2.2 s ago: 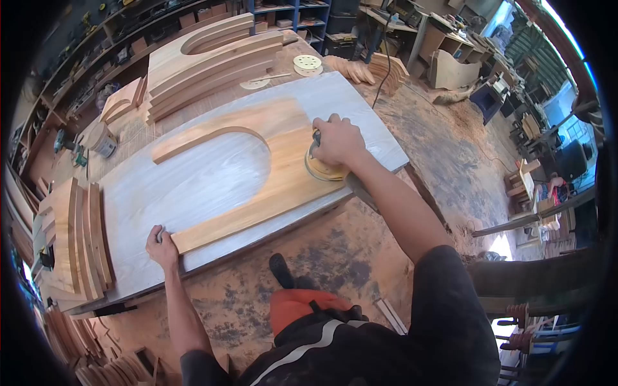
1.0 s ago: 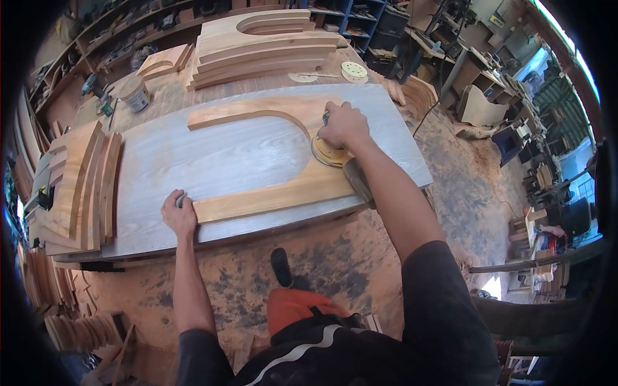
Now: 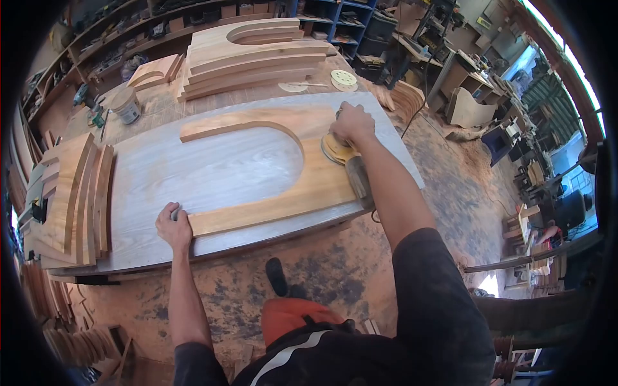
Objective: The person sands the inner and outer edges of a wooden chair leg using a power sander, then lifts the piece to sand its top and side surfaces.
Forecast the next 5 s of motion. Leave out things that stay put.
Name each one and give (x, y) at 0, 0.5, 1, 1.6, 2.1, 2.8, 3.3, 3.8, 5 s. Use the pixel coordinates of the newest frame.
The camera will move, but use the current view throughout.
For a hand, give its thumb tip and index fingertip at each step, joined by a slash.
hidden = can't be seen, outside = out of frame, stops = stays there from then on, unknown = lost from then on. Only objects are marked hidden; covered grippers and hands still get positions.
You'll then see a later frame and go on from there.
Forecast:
yellow and grey orbital sander: (340, 146) (345, 155) (345, 151) (352, 166) (361, 172) (357, 175) (370, 169) (340, 182) (318, 174)
right hand: (336, 128)/(345, 112) (343, 137)/(349, 121) (342, 133)/(345, 116) (347, 156)/(348, 136) (357, 162)/(358, 142) (354, 167)/(355, 147) (366, 162)/(367, 144) (334, 169)/(333, 150) (281, 168)/(285, 151)

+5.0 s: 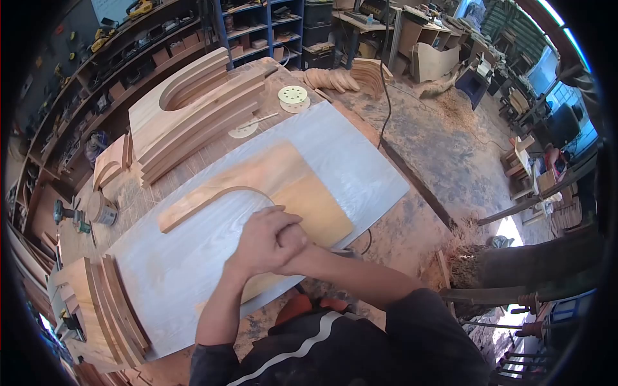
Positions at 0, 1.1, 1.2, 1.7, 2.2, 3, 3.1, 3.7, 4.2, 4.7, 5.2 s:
yellow and grey orbital sander: (290, 253) (284, 142) (282, 139) (284, 133) (299, 142) (312, 163) (311, 162) (312, 166) (327, 170) (334, 183) (328, 181)
left hand: (301, 241)/(295, 218) (270, 99)/(274, 107) (268, 95)/(272, 104) (270, 90)/(274, 97) (286, 100)/(290, 107) (296, 128)/(299, 130) (296, 126)/(299, 128) (295, 133)/(297, 133) (298, 148)/(300, 150) (305, 163)/(305, 163) (302, 157)/(303, 160)
right hand: (256, 253)/(253, 235) (269, 139)/(265, 130) (268, 135)/(263, 127) (270, 129)/(266, 122) (290, 137)/(285, 134) (293, 161)/(288, 157) (296, 158)/(292, 154) (298, 164)/(292, 161) (301, 182)/(295, 179) (300, 194)/(293, 190) (300, 193)/(291, 182)

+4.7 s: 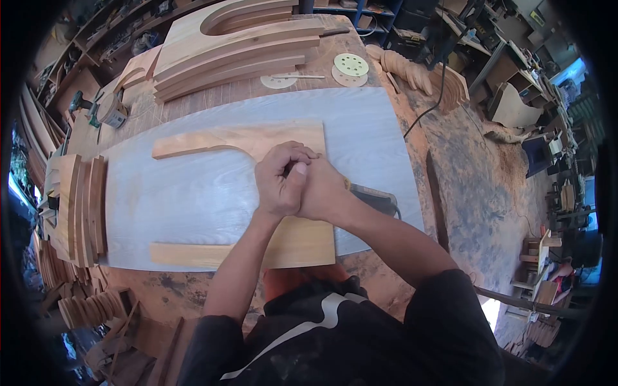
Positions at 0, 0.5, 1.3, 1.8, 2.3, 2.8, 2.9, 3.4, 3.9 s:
yellow and grey orbital sander: (330, 195) (327, 187) (320, 194) (278, 184) (293, 196) (278, 154) (273, 149) (262, 153) (283, 174)
left hand: (301, 158)/(305, 155) (304, 147)/(307, 149) (285, 160)/(291, 161) (247, 137)/(259, 141) (243, 173)/(251, 174) (254, 96)/(263, 103) (250, 92)/(259, 99) (233, 98)/(247, 105) (245, 131)/(259, 132)
right hand: (287, 186)/(282, 178) (290, 184)/(287, 166) (276, 193)/(273, 181) (259, 178)/(253, 170) (252, 206)/(246, 198) (259, 142)/(255, 131) (255, 141)/(251, 128) (246, 147)/(239, 132) (253, 173)/(247, 164)

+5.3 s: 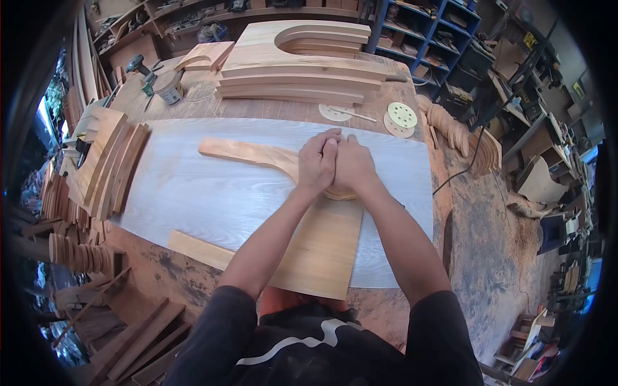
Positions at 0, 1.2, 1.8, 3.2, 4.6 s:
yellow and grey orbital sander: (343, 186) (214, 145) (192, 141) (224, 136) (270, 148)
U-shaped wooden chair leg: (319, 214) (271, 216) (259, 219) (271, 218) (289, 230)
left hand: (333, 143)/(337, 139) (209, 232)/(204, 224) stops
right hand: (330, 170)/(329, 154) (204, 129)/(210, 116) (180, 128)/(185, 113) (212, 119)/(219, 103) (263, 127)/(278, 109)

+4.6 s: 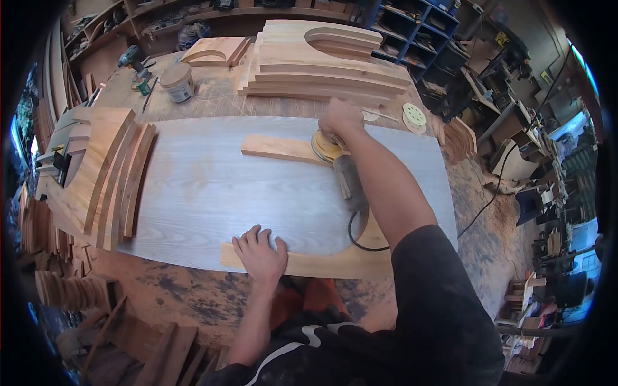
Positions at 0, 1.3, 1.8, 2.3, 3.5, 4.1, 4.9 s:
yellow and grey orbital sander: (331, 147) (364, 159) (382, 160) (343, 143) (370, 161) (379, 178) (372, 163)
left hand: (277, 239)/(267, 231) (407, 305)/(417, 287) (311, 244)/(302, 231) stops
right hand: (327, 125)/(336, 109) (360, 136)/(366, 120) (378, 143)/(386, 129) (341, 120)/(344, 107) (369, 146)/(370, 129) (378, 165)/(380, 148) (371, 145)/(373, 129)

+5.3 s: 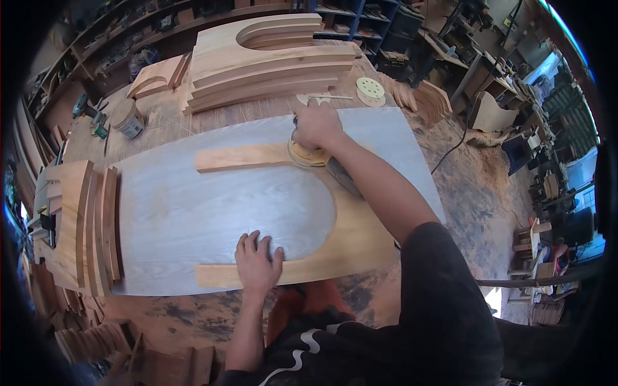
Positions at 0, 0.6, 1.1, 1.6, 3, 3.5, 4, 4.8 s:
yellow and grey orbital sander: (310, 151) (267, 148) (347, 139) (386, 174) (378, 255) (368, 258) (384, 247) (387, 245)
left hand: (279, 250)/(267, 239) (277, 252)/(267, 241) (277, 250)/(267, 240) (278, 250)/(267, 240) (330, 280)/(302, 257) (330, 279)/(304, 255) (332, 279)/(305, 256) (333, 287)/(312, 266)
right hand: (302, 134)/(301, 117) (254, 135)/(255, 113) (344, 122)/(344, 108) (385, 159)/(387, 142) (373, 249)/(370, 227) (360, 253)/(358, 227) (375, 242)/(377, 211) (384, 240)/(384, 211)

